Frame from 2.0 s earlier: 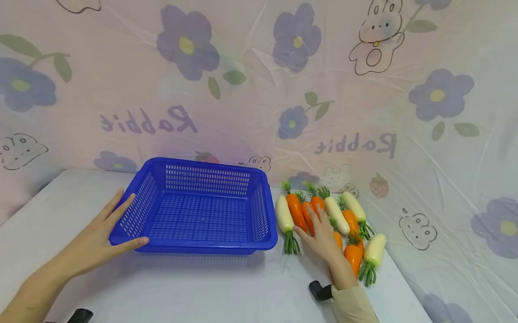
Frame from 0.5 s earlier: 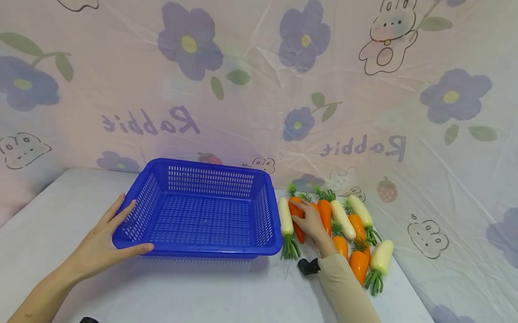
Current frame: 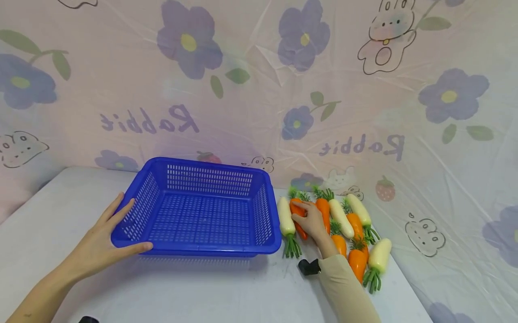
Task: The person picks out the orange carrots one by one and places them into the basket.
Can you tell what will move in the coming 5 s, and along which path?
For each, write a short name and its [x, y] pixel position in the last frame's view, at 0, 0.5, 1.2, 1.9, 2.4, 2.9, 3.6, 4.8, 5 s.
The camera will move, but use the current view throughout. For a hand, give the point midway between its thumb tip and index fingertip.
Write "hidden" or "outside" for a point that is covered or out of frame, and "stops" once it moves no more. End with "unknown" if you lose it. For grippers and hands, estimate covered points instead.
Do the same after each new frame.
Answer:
orange toy carrot: [299, 217] [305, 215] [303, 203] [294, 195] [280, 189] [264, 185] [244, 179] [218, 179] [213, 184]
right hand: [297, 209] [304, 207] [302, 194] [292, 185] [278, 179] [261, 175] [239, 168] [213, 173] [207, 178]

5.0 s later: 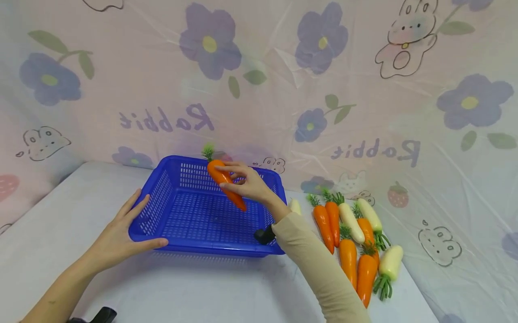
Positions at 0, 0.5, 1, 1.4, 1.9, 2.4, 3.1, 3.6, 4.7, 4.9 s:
orange toy carrot: [226, 183] [215, 189] [201, 194] [194, 198] [185, 202] [174, 213] stops
right hand: [221, 177] [209, 184] [193, 190] [187, 195] [178, 198] [176, 200] [181, 189] [192, 186] [235, 195] [246, 194]

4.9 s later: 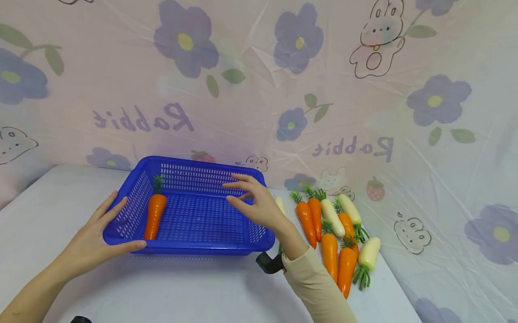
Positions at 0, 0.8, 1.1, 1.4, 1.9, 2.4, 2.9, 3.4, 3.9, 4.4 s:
right hand: [227, 194] [275, 190] [287, 190] [297, 197] [301, 206] [299, 210] [295, 217] [295, 218] [298, 215] [298, 210]

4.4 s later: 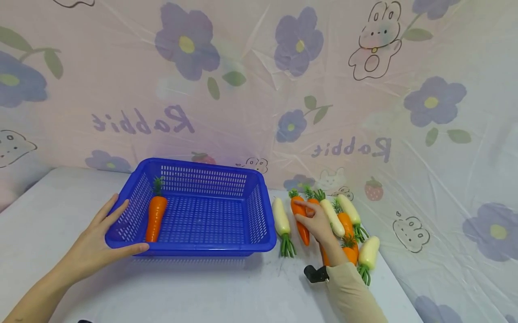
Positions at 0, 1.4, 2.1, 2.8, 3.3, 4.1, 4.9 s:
orange toy carrot: [301, 219] [276, 188] [252, 182] [222, 178] [208, 183] [189, 201] [187, 210]
right hand: [298, 210] [274, 179] [248, 171] [217, 169] [201, 175] [183, 196] [181, 206]

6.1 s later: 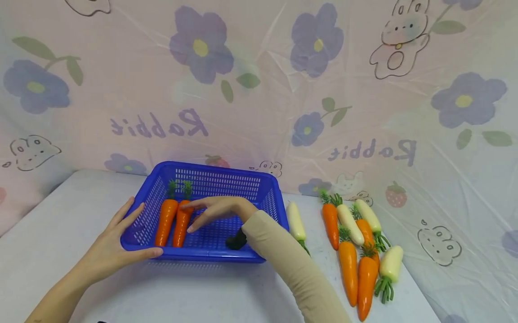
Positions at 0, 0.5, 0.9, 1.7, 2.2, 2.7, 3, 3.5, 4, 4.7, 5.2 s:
right hand: [185, 221] [193, 210] [203, 204] [224, 199] [240, 201] [259, 205] [267, 206] [284, 206] [292, 206] [298, 210] [305, 211]

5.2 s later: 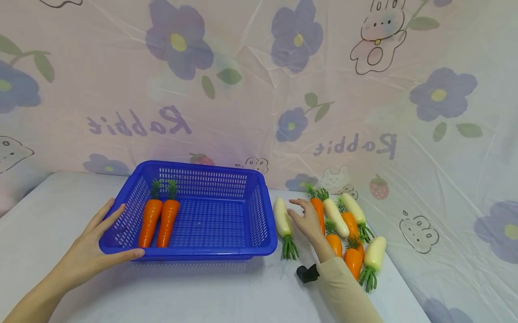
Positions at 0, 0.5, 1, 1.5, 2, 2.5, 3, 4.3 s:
orange toy carrot: [318, 216] [318, 216] [316, 219] [308, 219] [305, 223] [305, 215] [306, 209] [290, 189]
right hand: [292, 207] [302, 205] [309, 204] [307, 211] [303, 213] [304, 204] [304, 198] [288, 178]

